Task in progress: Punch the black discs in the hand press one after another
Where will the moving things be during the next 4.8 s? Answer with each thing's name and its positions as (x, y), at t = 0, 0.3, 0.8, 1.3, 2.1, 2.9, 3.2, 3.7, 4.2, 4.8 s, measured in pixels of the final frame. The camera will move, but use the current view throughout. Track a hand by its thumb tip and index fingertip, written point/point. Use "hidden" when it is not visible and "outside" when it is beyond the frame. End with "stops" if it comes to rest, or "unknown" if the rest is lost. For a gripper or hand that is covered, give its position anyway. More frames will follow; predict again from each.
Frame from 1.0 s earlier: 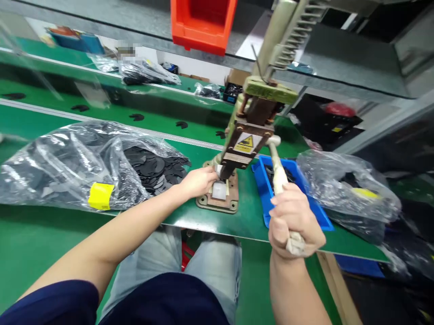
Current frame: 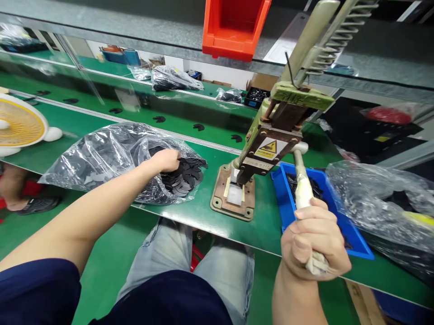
flat black curved disc: hidden (199, 164) (227, 177) (232, 179) (234, 185) hidden hidden hidden hidden hidden
flat black curved disc: hidden hidden hidden hidden hidden hidden hidden hidden (199, 168) (229, 178)
left hand: (179, 164)/(178, 162) (195, 165)/(194, 165) (231, 181)/(223, 177) (237, 181)/(229, 180) (236, 188)/(235, 186) (178, 166)/(178, 157) (177, 166)/(179, 156) (179, 158)/(179, 157) (207, 168)/(200, 171) (234, 179)/(226, 180)

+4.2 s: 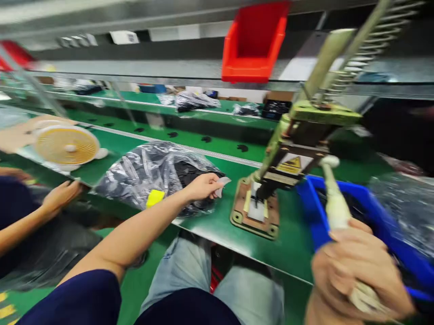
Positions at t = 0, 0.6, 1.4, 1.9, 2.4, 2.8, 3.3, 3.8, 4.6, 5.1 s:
cream hand press lever: (337, 209) (344, 216) (342, 214) (341, 214) (343, 214) (345, 214) outside stops
narrow black plastic clip: (256, 200) (256, 200) (256, 200) (256, 200) (256, 200) (256, 200) (252, 201) (252, 235) (253, 237) (274, 255)
flat black curved disc: hidden hidden hidden hidden hidden hidden hidden (260, 245) (245, 249) (265, 256)
flat black curved disc: (221, 184) (251, 194) (251, 194) (251, 194) (252, 196) (251, 199) (242, 199) (241, 229) (254, 235) (256, 239)
left hand: (228, 184)/(222, 187) (257, 196)/(248, 197) (257, 199)/(249, 195) (255, 199)/(250, 196) (255, 201)/(254, 196) (257, 199)/(251, 200) (252, 198)/(240, 201) (249, 230)/(236, 229) (253, 234)/(236, 243) (260, 239)/(251, 248)
right hand: (342, 265)/(340, 267) (342, 266)/(341, 276) (344, 265)/(342, 277) (343, 264)/(341, 276) (349, 266)/(342, 278) (360, 266)/(356, 278) outside (253, 240)/(252, 232) (253, 250)/(252, 250) (261, 249)/(262, 246)

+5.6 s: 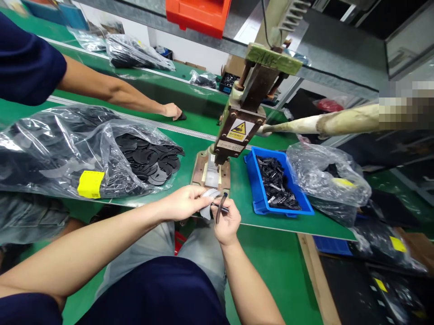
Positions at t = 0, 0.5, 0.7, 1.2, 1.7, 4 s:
narrow black plastic clip: (221, 207) (198, 196) hidden hidden hidden hidden
flat black curved disc: (214, 210) (201, 200) hidden hidden hidden hidden
flat black curved disc: (209, 200) (190, 195) (146, 164) hidden hidden hidden
left hand: (219, 199)/(206, 206) (195, 189)/(195, 192) (149, 154)/(151, 161) unknown
right hand: (213, 205)/(213, 204) (202, 203)/(203, 194) (204, 203)/(205, 196) unknown

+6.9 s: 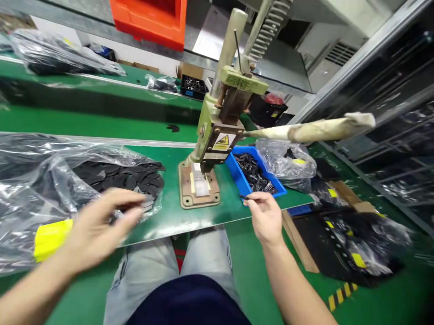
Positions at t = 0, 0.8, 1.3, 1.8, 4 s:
narrow black plastic clip: (247, 199) (206, 225) (204, 225) (202, 226) hidden
right hand: (248, 199)/(252, 196) (213, 226)/(211, 222) (211, 225)/(209, 222) (209, 225)/(207, 222) unknown

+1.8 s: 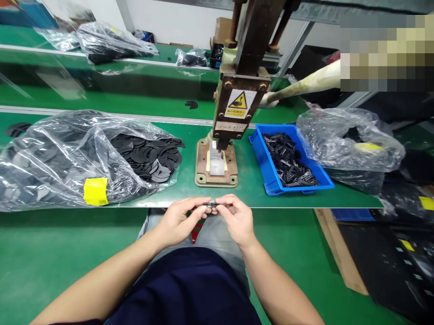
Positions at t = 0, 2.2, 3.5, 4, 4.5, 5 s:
cream hand press lever: (329, 77) hidden hidden hidden (280, 143) (277, 144)
black notched disc assembly: (192, 105) hidden (126, 97) hidden hidden hidden

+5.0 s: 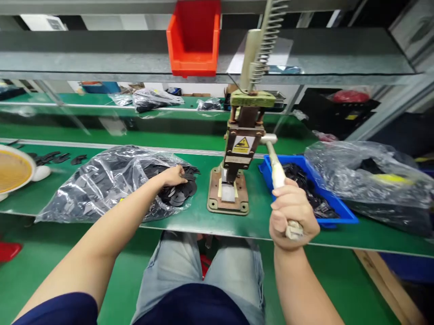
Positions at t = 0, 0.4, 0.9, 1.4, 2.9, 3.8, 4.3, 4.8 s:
cream hand press lever: (278, 175) (284, 178) (284, 179) (282, 178) (280, 176) (277, 175) (275, 176) (322, 126)
flat black curved disc: hidden (205, 174) (223, 185) (222, 186) hidden hidden hidden hidden
flat black curved disc: hidden hidden hidden hidden (194, 177) (219, 180) (218, 181) (213, 187)
left hand: (187, 182)/(184, 177) (206, 172)/(202, 181) (231, 182)/(220, 181) (230, 185)/(225, 182) (193, 171)/(197, 173) (223, 180)/(218, 180) (225, 181)/(216, 180) (220, 183)/(212, 185)
right hand: (274, 209)/(276, 217) (274, 212)/(278, 219) (275, 213)/(277, 218) (278, 212)/(278, 216) (277, 211)/(278, 217) (277, 211)/(280, 219) (277, 210)/(279, 218) (291, 168)/(312, 149)

